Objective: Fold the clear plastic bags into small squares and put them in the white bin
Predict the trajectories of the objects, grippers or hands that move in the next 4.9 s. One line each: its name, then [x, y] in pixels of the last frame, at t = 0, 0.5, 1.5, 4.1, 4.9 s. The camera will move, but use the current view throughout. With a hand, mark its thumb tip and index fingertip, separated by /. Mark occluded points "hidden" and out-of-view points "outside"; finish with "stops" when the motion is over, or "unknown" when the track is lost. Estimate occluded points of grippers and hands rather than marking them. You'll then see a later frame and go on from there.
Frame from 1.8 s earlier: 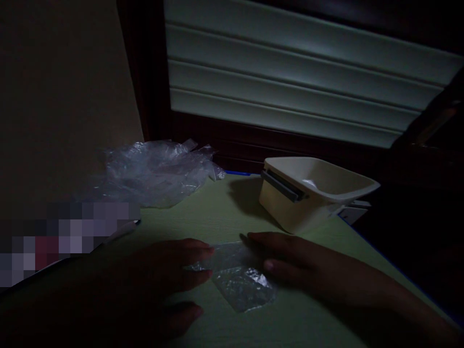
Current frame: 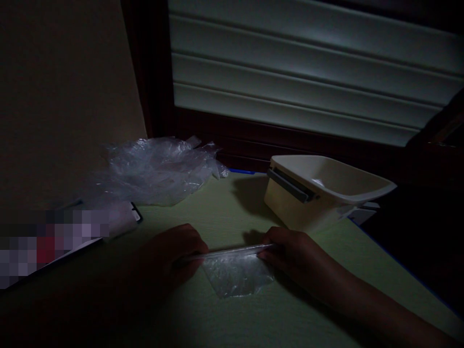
clear plastic bag: [235, 270] [231, 270] [224, 269] [229, 272] [227, 267]
left hand: [196, 255]/[199, 265] [193, 260]/[205, 275] unknown
right hand: [262, 253]/[264, 262] [271, 259]/[252, 265] [248, 323]/[224, 274] [253, 283]/[235, 287] [245, 287]/[233, 294]

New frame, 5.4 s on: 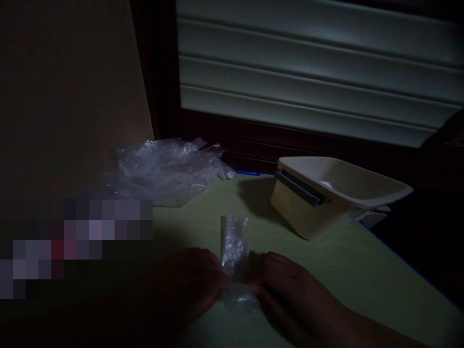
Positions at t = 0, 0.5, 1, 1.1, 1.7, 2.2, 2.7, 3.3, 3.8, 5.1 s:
clear plastic bag: [236, 265] [234, 272] [237, 254] [237, 256] [229, 257] [226, 256] [231, 255] [237, 270] [237, 267] [239, 271]
right hand: [253, 284]/[247, 303] outside/[231, 286] [247, 284]/[240, 291] [246, 283]/[242, 289] [245, 280]/[248, 283] [241, 285]/[227, 267] [257, 279]/[231, 257] [254, 280]/[237, 280] [256, 274]/[241, 285] [247, 281]/[242, 268]

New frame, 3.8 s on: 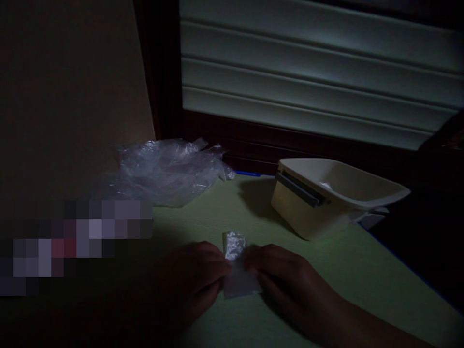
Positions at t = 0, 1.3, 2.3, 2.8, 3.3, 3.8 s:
clear plastic bag: [238, 267] [240, 270] [224, 295] [228, 307] [228, 288] [234, 269]
right hand: [257, 273]/[242, 284] [248, 281]/[243, 268] [244, 291]/[232, 291] [246, 294]/[240, 302] [239, 283]/[234, 284] [242, 271]/[251, 280]

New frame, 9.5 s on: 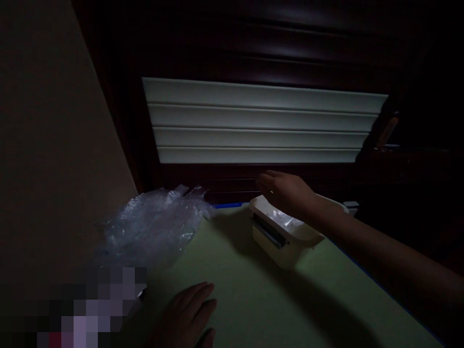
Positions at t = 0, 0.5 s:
right hand: [261, 188]/[260, 191] [187, 222]/[186, 213]

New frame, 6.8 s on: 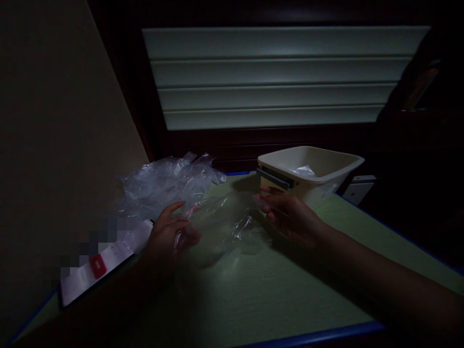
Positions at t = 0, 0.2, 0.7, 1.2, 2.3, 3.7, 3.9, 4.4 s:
clear plastic bag: [223, 228] [226, 237] [229, 248] [228, 243] [229, 244] [230, 252] stops
left hand: [193, 220]/[186, 203] [198, 222]/[188, 204] [201, 223]/[192, 206] [215, 247]/[225, 235] [221, 258]/[227, 239] [213, 249]/[221, 234] [214, 250]/[219, 233] [216, 252]/[215, 231]
right hand: [260, 198]/[260, 190] [257, 205]/[257, 194] [245, 225]/[237, 220] [241, 235]/[233, 234] [236, 251]/[224, 237] [244, 251]/[232, 231] [242, 248]/[235, 227] [250, 227]/[245, 222]

